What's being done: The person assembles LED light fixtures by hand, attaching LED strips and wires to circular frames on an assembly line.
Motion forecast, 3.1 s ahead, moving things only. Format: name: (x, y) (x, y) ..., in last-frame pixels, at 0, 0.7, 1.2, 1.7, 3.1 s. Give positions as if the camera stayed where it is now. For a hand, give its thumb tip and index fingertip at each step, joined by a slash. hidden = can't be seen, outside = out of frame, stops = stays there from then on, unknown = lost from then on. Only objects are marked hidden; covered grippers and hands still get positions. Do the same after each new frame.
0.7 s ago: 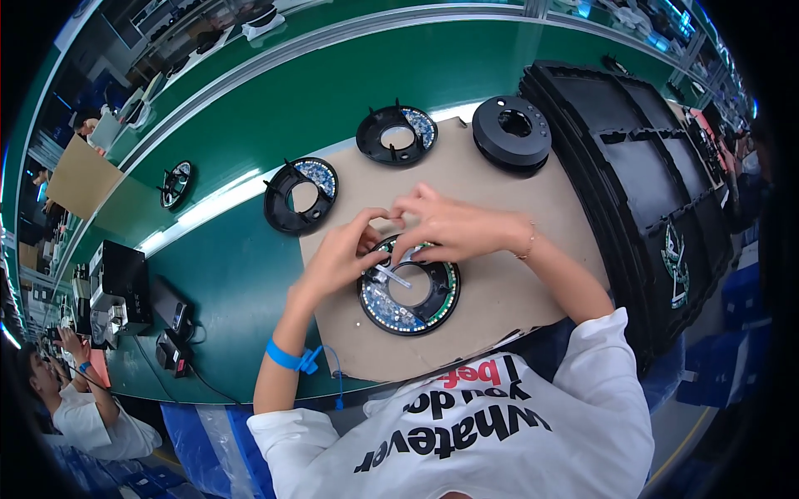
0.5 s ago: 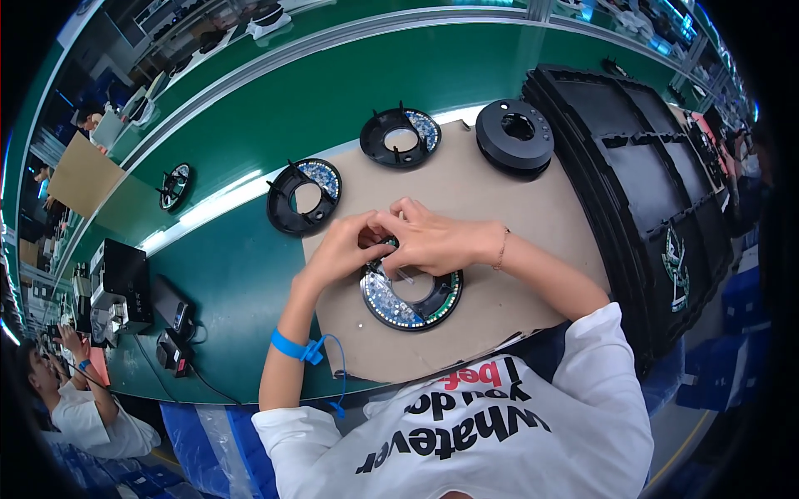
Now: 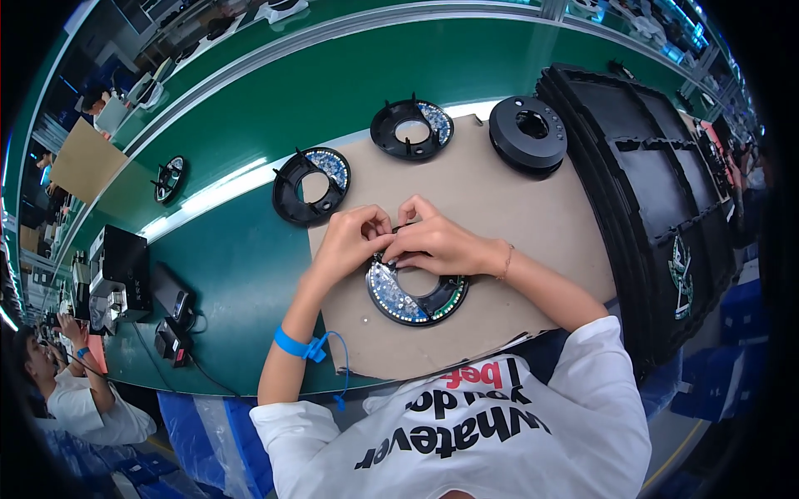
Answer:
white flat ribbon cable: (390, 263) (396, 256) (411, 254) (421, 255) (399, 248)
left hand: (389, 239)/(385, 229) (385, 292)/(397, 264) (399, 285)/(411, 256) (418, 266)/(413, 253) (391, 270)/(387, 244)
right hand: (404, 268)/(395, 260) (406, 257)/(399, 248) (422, 256)/(422, 250) (430, 259)/(429, 251) (414, 258)/(418, 255)

